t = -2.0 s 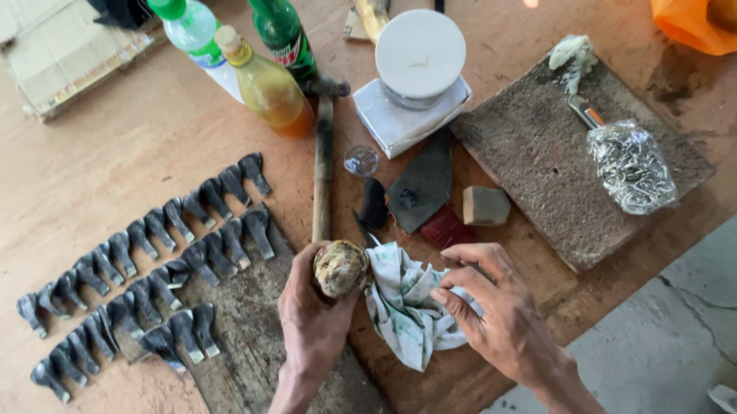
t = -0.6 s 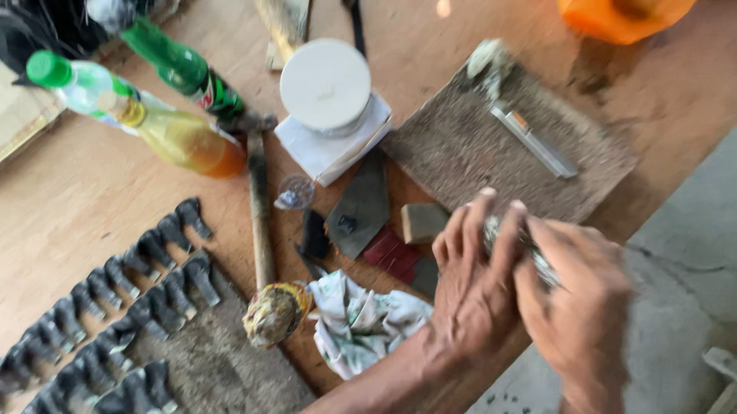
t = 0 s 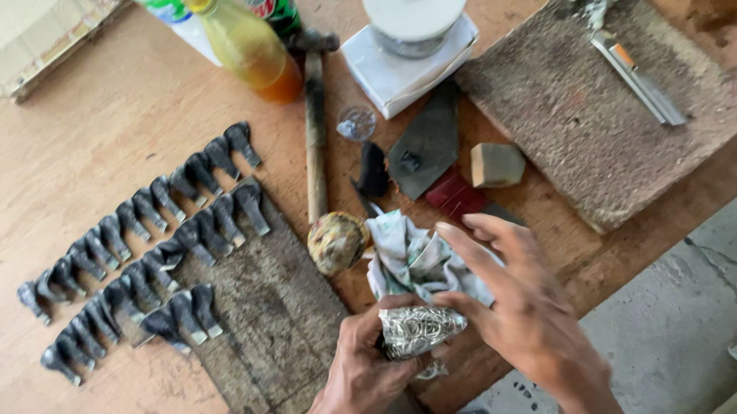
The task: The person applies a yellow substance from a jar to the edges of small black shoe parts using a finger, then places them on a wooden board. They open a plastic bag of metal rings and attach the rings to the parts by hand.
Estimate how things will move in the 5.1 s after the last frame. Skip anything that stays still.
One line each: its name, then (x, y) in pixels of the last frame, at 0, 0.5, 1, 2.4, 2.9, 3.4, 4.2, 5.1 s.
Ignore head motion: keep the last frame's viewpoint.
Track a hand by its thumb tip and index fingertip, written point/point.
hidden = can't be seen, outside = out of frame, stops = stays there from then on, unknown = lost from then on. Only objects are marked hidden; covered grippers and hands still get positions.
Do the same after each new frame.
plastic bag of metal rings: (419, 331) (325, 316) (337, 307) (332, 313) (308, 350) (322, 324) (322, 313) (334, 324)
white cloth with green print: (420, 265) (469, 222) (479, 218) stops
left hand: (440, 353)/(425, 304) (363, 325)/(342, 281) (363, 308)/(354, 270) (331, 275)/(345, 249) (297, 350)/(305, 312) (309, 295)/(314, 293) (332, 333)/(296, 256) (314, 318)/(312, 258)
right hand: (448, 301)/(451, 239) (438, 272)/(432, 234) (441, 274)/(441, 246) (373, 345)/(353, 325) (346, 330)/(339, 305) (356, 289)/(352, 280) (350, 278)/(350, 257) (365, 269)/(360, 260)

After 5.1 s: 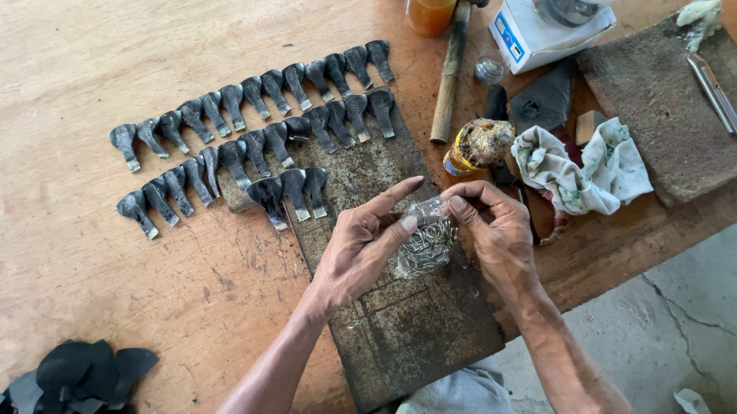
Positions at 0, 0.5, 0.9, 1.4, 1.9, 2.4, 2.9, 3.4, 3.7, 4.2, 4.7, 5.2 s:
plastic bag of metal rings: (424, 239) (415, 247) (389, 236) (387, 231) (400, 251) (393, 254) (394, 258) (394, 258) (392, 259) (399, 260) stops
scissors with wrapped handles: (508, 184) (508, 184) (504, 188) (508, 195) (561, 203) (531, 268) (490, 254) (488, 255) (490, 261) (484, 252) (479, 249) (505, 227)
left hand: (414, 225)/(414, 178) (412, 225)/(410, 230) (377, 192)/(385, 207) (372, 187)/(378, 204) (418, 239)/(420, 223) (413, 248)/(418, 236) (417, 255)/(423, 250) (417, 259)/(426, 252) (415, 262)/(425, 251) (407, 256)/(417, 235) (424, 258)/(429, 243) (421, 251)/(425, 233)
right hand: (452, 203)/(444, 197) (508, 229)/(534, 203) (505, 233)/(526, 213) (500, 242)/(524, 222) (548, 272)/(541, 245) (553, 300)/(563, 239) (545, 261)/(521, 224) (533, 265)/(516, 224) (536, 262)/(515, 232) (504, 281)/(509, 228) (492, 266)/(494, 223) (506, 261)/(523, 231)

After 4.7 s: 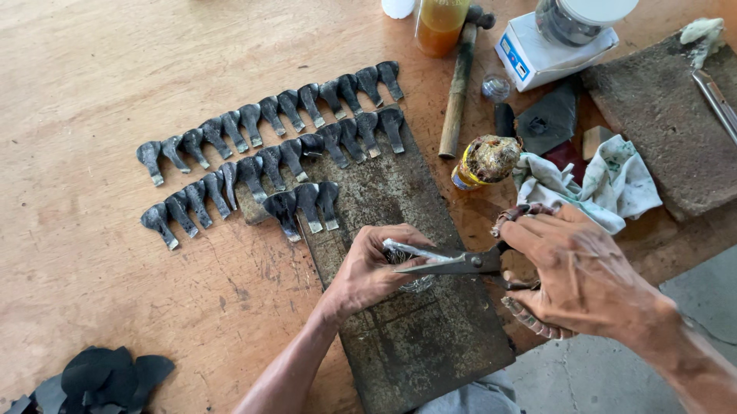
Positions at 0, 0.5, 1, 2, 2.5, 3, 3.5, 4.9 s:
plastic bag of metal rings: (411, 271) (410, 268) (411, 272) (404, 296) (399, 261) (399, 254) (396, 243) (371, 287)
scissors with wrapped handles: (488, 262) (514, 240) (499, 217) (490, 220) stops
thin clear plastic strip: (412, 250) (413, 242) (415, 245) (490, 248) (449, 239) (505, 305) hidden hidden
left hand: (433, 270)/(438, 255) (430, 263)/(434, 246) (428, 251)/(434, 245) (430, 320)/(415, 275) (405, 271)/(418, 246) (395, 268)/(420, 218) (404, 287)/(373, 210) (346, 246)/(349, 250)
right hand: (501, 279)/(502, 236) (516, 274)/(532, 244) (513, 250)/(533, 210) (504, 244)/(504, 235) (470, 247)/(467, 230) (534, 310)/(515, 297) (476, 293)/(473, 266) (414, 99)/(413, 78)

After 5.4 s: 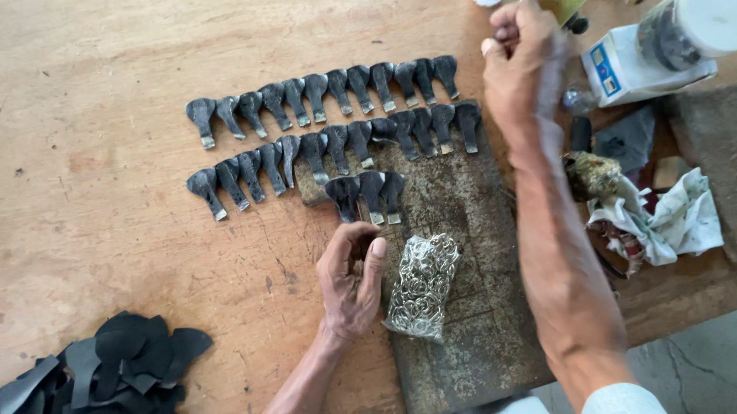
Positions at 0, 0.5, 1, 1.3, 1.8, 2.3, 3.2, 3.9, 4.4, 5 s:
black leather shoe tab: (435, 151) (403, 227) (402, 228) (408, 230) (402, 231) (392, 243) (394, 247) (393, 242) (413, 252) (416, 253)
small metal ring: hidden hidden (452, 217) (442, 219) (432, 219) (422, 233) (423, 236) (425, 236) (427, 245) (428, 246)
left hand: (383, 240)/(378, 229) (392, 236)/(389, 219) (390, 233)/(387, 219) (394, 237)/(393, 217) (393, 237)/(393, 217) (413, 246)/(411, 234) (416, 252)/(415, 236) (415, 242)/(415, 229) (433, 259)/(436, 236) (431, 266)/(436, 237)
right hand: (491, 19)/(491, 13) (439, 223)/(430, 202) (456, 211)/(443, 208) (450, 217)/(441, 213) (447, 224)/(433, 209) (431, 246)/(423, 222) (431, 251)/(423, 227) (437, 242)/(426, 223) (449, 242)/(445, 216) (457, 241)/(450, 225)

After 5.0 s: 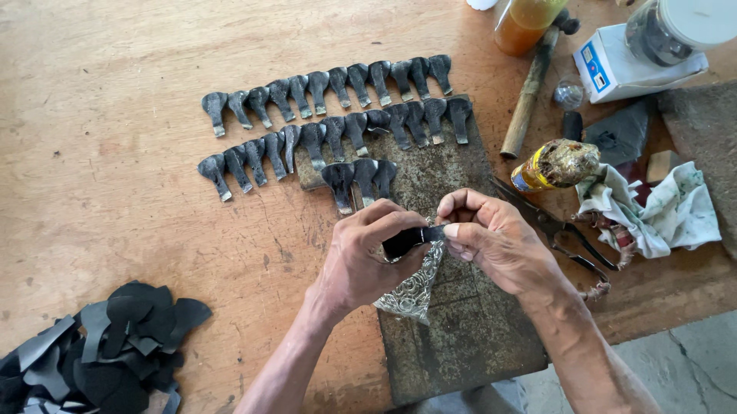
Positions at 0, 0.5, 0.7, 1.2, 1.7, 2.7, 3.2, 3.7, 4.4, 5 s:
black leather shoe tab: (408, 240) (407, 238) (411, 225) (413, 224) (414, 221) (414, 220) (411, 219) (412, 220) (400, 225) (413, 242)
small metal ring: (420, 235) (418, 233) (423, 226) (429, 230) (427, 238) hidden hidden hidden (424, 221) (441, 240)
left hand: (422, 253)/(426, 224) (421, 246)/(418, 222) (413, 239)/(418, 213) (415, 239)/(407, 221) (405, 229)/(404, 211) (392, 217)/(399, 203) (398, 221)/(407, 208) (401, 225)/(406, 209) (407, 231)/(404, 225) (415, 248)/(412, 239)
right hand: (448, 231)/(443, 216) (451, 227)/(446, 217) (465, 221)/(454, 206) (437, 239)/(431, 212) (437, 227)/(433, 206) (436, 219)/(431, 203) (434, 219)/(429, 204) (434, 221)/(426, 205) (433, 239)/(425, 212) (440, 257)/(430, 234)

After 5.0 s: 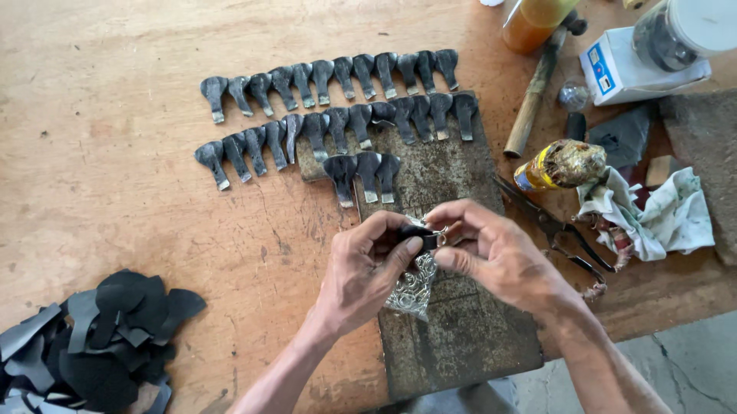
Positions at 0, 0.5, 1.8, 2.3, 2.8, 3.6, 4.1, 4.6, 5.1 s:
black leather shoe tab: (417, 238) (416, 255) (350, 233) (322, 243) (318, 238) stops
small metal ring: (442, 237) hidden hidden (348, 248) (346, 246) stops
left hand: (416, 244)/(413, 235) (413, 264)/(417, 257) (371, 247)/(369, 234) (341, 244)/(336, 231) (385, 256)/(385, 240) (377, 280)/(374, 285) (281, 262)/(275, 295) (383, 296)/(396, 279) (398, 280)/(401, 270)
right hand: (440, 254)/(431, 230) (431, 256)/(430, 249) (377, 246)/(370, 229) (416, 223)/(423, 183) (392, 249)/(397, 195) (385, 281)/(381, 224) (413, 219)/(418, 214) (436, 175)/(448, 189) (418, 62)/(472, 27)

